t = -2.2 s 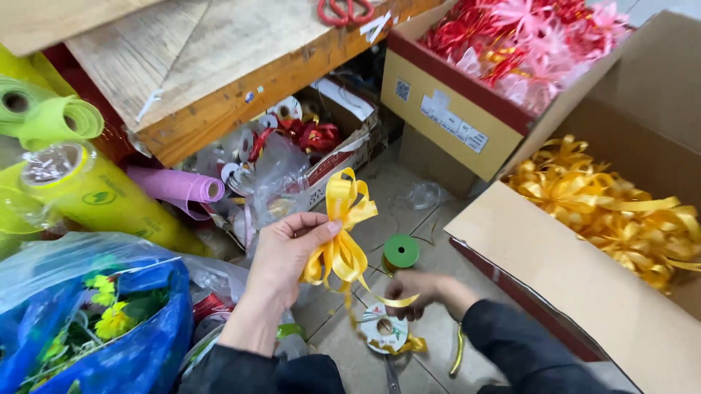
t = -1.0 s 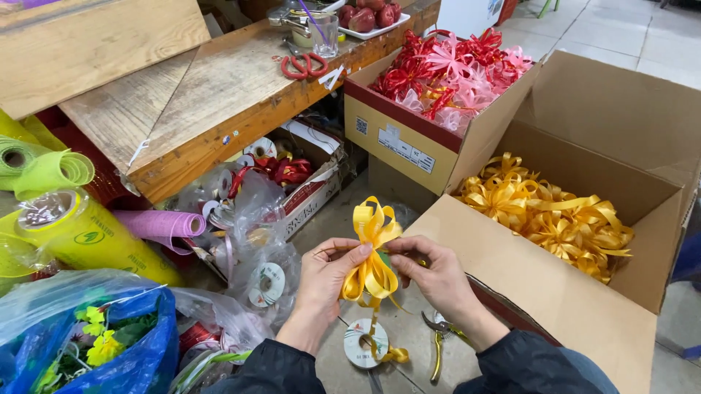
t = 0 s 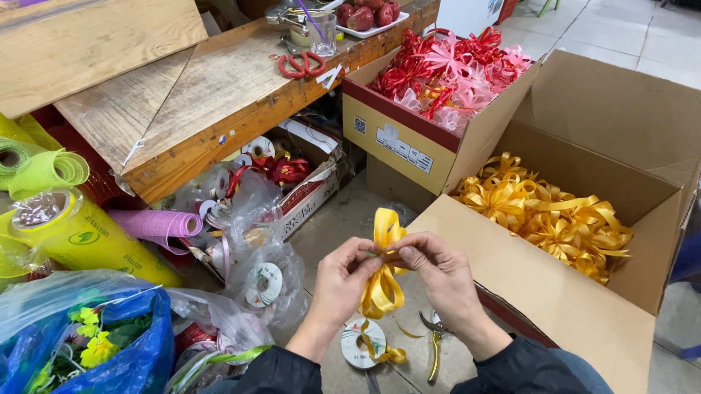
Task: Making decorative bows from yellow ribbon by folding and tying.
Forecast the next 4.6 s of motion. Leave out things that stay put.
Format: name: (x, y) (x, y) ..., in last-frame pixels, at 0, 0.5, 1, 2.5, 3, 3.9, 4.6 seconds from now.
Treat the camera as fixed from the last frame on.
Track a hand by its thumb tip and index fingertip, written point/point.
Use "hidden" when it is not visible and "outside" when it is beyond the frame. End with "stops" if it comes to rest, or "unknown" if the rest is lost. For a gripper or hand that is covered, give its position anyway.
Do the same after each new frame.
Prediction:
yellow ribbon bow: (383, 260) (374, 251) (381, 261) (396, 251) (403, 262) (406, 269) (393, 284)
thin gold twist tie: (383, 253) (401, 246) hidden (401, 247) (401, 258) hidden hidden
left hand: (381, 259)/(383, 252) (369, 245)/(369, 237) (377, 255)/(381, 249) (391, 256)/(390, 249) (402, 267)/(401, 259) (407, 269)/(405, 262) (394, 279)/(393, 263)
right hand: (403, 250)/(395, 246) (401, 254)/(397, 238) (399, 268)/(387, 269) (428, 242)/(430, 229) (411, 259)/(411, 256) (417, 257)/(408, 264) (432, 240)/(429, 240)

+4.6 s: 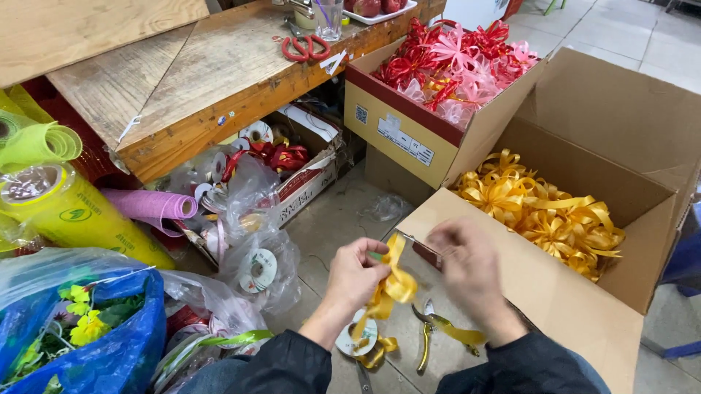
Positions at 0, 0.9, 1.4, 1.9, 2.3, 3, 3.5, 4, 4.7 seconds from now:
yellow ribbon bow: (392, 276) (427, 289) (403, 237) (434, 245) (430, 252) (433, 252) (435, 246) (429, 250) (455, 242)
left hand: (393, 271)/(393, 255) (428, 276)/(419, 240) (398, 239)/(396, 230) (417, 241)/(397, 230) (427, 242)/(415, 247) (431, 258)/(420, 233) (430, 258)/(423, 257) (412, 264)/(407, 251) (410, 278)/(412, 244)
right hand: (434, 234)/(431, 234) (455, 241)/(459, 236) (430, 246)/(424, 240) (447, 236)/(443, 228) (436, 228)/(433, 230) (443, 226)/(433, 232) (433, 228)/(428, 226) (429, 233)/(427, 234) (468, 222)/(469, 222)

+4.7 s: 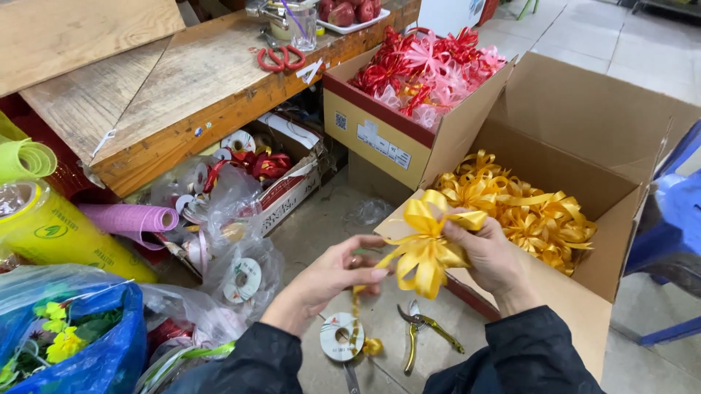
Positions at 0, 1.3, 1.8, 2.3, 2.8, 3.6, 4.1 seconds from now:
yellow ribbon bow: (428, 241) (313, 244) (267, 214) (248, 202) (261, 209) (314, 217) (313, 206)
gold-handled scissors: (353, 383) (353, 383) outside (354, 368) (351, 281) (349, 267) (353, 270)
left hand: (384, 277)/(387, 245) (300, 229)/(293, 197) (266, 229)/(250, 176) (269, 232)/(258, 173) (295, 240)/(283, 171) (327, 245)/(325, 176) (325, 235)/(312, 170)
right hand: (439, 221)/(440, 220) (397, 248)/(400, 229) outside unknown

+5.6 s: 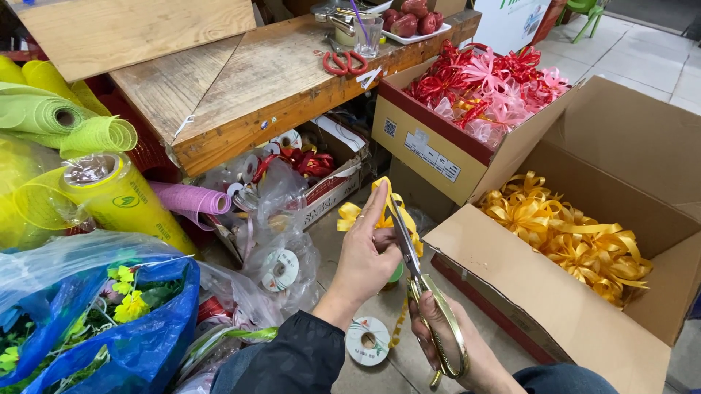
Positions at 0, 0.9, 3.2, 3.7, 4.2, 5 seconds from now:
gold-handled scissors: (419, 287) (424, 297) (398, 377) stops
left hand: (393, 246)/(384, 184) (385, 245)/(376, 182) (377, 295)/(382, 263) (357, 318)/(352, 288) (382, 310)/(374, 279) (386, 309)/(377, 276)
right hand: (424, 290)/(413, 316) (435, 305)/(403, 328) outside/(420, 385) outside outside unknown

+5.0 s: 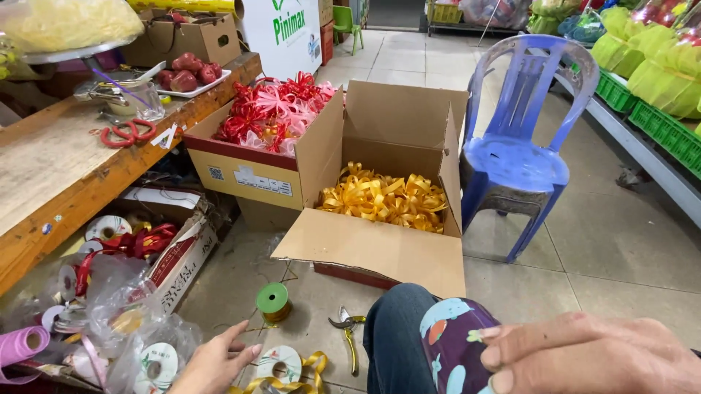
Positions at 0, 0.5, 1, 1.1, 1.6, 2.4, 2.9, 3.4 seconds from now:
purple patterned water bottle: (466, 350) (476, 331) (448, 315) (442, 315) (426, 302) (376, 322) (276, 292) (261, 289)
left hand: (260, 345)/(245, 321) (260, 346)/(245, 322) (260, 346)/(245, 324) (259, 346)/(246, 322) (258, 347)/(244, 322) (326, 376)/(303, 282) (295, 306)/(264, 261) (284, 299)/(241, 263)
right hand: outside/(498, 377) (526, 384)/(502, 329) (512, 376)/(499, 325) (507, 380)/(488, 310) (482, 354)/(470, 299) (380, 366)/(373, 279) (317, 323)/(294, 257) (297, 303)/(280, 296)

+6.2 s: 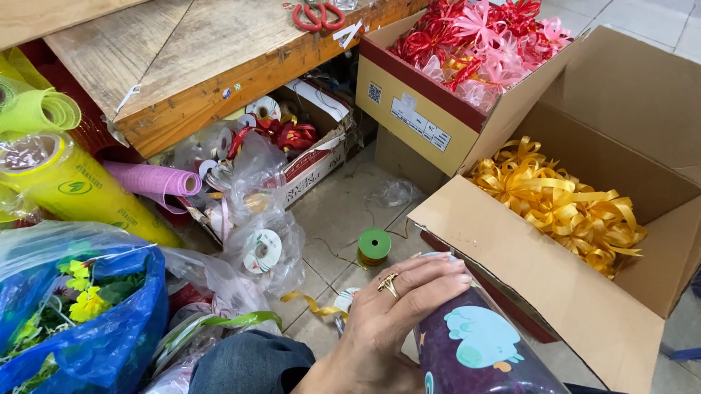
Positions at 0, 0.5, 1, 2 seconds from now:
purple patterned water bottle: (476, 348) (478, 345) (476, 339) (467, 324)
left hand: (475, 367)/(465, 280) (476, 387)/(465, 284) (451, 367)/(452, 273) (464, 365)/(450, 268)

